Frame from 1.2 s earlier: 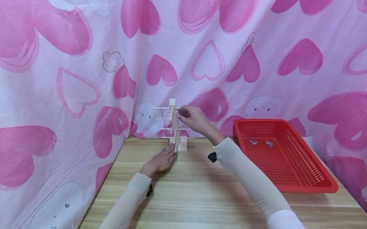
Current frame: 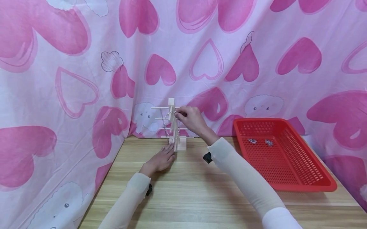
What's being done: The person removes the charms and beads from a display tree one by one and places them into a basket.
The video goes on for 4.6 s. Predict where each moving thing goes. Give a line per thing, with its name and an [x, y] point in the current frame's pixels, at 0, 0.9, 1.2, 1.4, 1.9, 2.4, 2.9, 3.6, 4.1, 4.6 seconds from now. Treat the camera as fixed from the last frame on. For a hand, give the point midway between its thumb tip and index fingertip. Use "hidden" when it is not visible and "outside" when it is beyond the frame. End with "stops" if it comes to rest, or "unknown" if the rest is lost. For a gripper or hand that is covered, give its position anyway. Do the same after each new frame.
pearl bead necklace: [171, 122] [170, 125] [170, 125] [170, 125] [171, 125] [175, 123] [182, 119] [199, 116] [211, 113] [225, 111]
right hand: [175, 114] [172, 115] [173, 114] [173, 115] [174, 114] [179, 113] [188, 108] [205, 103] [218, 99] [233, 96]

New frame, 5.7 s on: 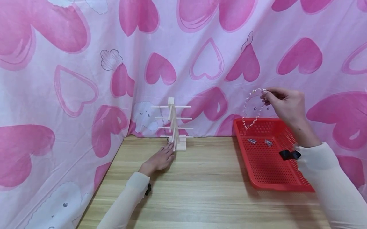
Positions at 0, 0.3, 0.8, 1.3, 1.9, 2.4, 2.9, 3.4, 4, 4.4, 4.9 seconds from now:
pearl bead necklace: [253, 108] [261, 107] [267, 114] [265, 123] [259, 134] [255, 137] [253, 138] [252, 140] [253, 148] stops
right hand: [266, 90] [275, 89] [280, 97] [278, 107] [269, 120] [264, 123] [261, 126] [259, 129] [261, 136] [259, 135] [251, 126]

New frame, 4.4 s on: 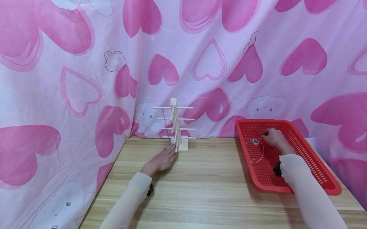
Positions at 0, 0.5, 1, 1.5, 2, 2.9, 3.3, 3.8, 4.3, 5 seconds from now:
right hand: [262, 136] [254, 127] [228, 123] [200, 133] [188, 143] [182, 153] stops

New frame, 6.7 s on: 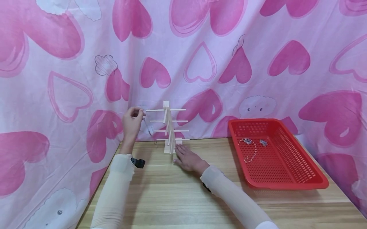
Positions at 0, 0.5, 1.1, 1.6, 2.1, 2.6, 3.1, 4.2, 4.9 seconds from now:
thin chain necklace with ring pendant: [149, 129] [143, 131] [142, 132] [144, 134] [146, 138] [152, 139] [165, 137] [192, 131] [206, 129]
left hand: [142, 110] [137, 111] [135, 113] [135, 115] [139, 115] [145, 115] [158, 114] [192, 106] [210, 104]

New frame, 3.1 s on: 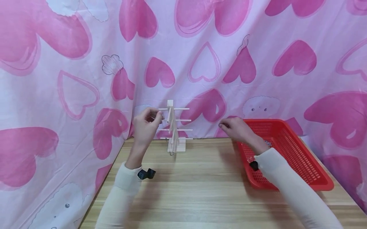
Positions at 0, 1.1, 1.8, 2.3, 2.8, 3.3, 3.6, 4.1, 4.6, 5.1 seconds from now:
thin chain necklace with ring pendant: [169, 135] [195, 130] [210, 128] [217, 130] [226, 124] [242, 124] [249, 127] [261, 135] [268, 141] [267, 150]
left hand: [162, 113] [195, 105] [213, 104] [224, 103] [236, 99] [255, 98] [266, 103] [277, 110] [287, 120] [288, 130]
right hand: [220, 127] [275, 131] [296, 141] [295, 146] [294, 147] [294, 147] [294, 147] [296, 146] [297, 145] [299, 145]

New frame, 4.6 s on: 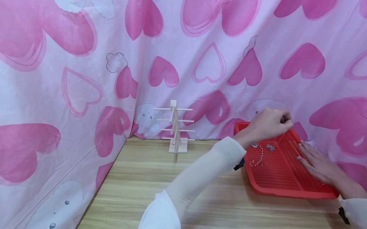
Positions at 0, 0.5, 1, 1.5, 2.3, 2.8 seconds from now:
thin chain necklace with ring pendant: [274, 145] [272, 154] [272, 161] [270, 167] [273, 175] [273, 176]
left hand: [294, 124] [295, 134] [294, 146] [293, 157] [287, 166] [281, 167]

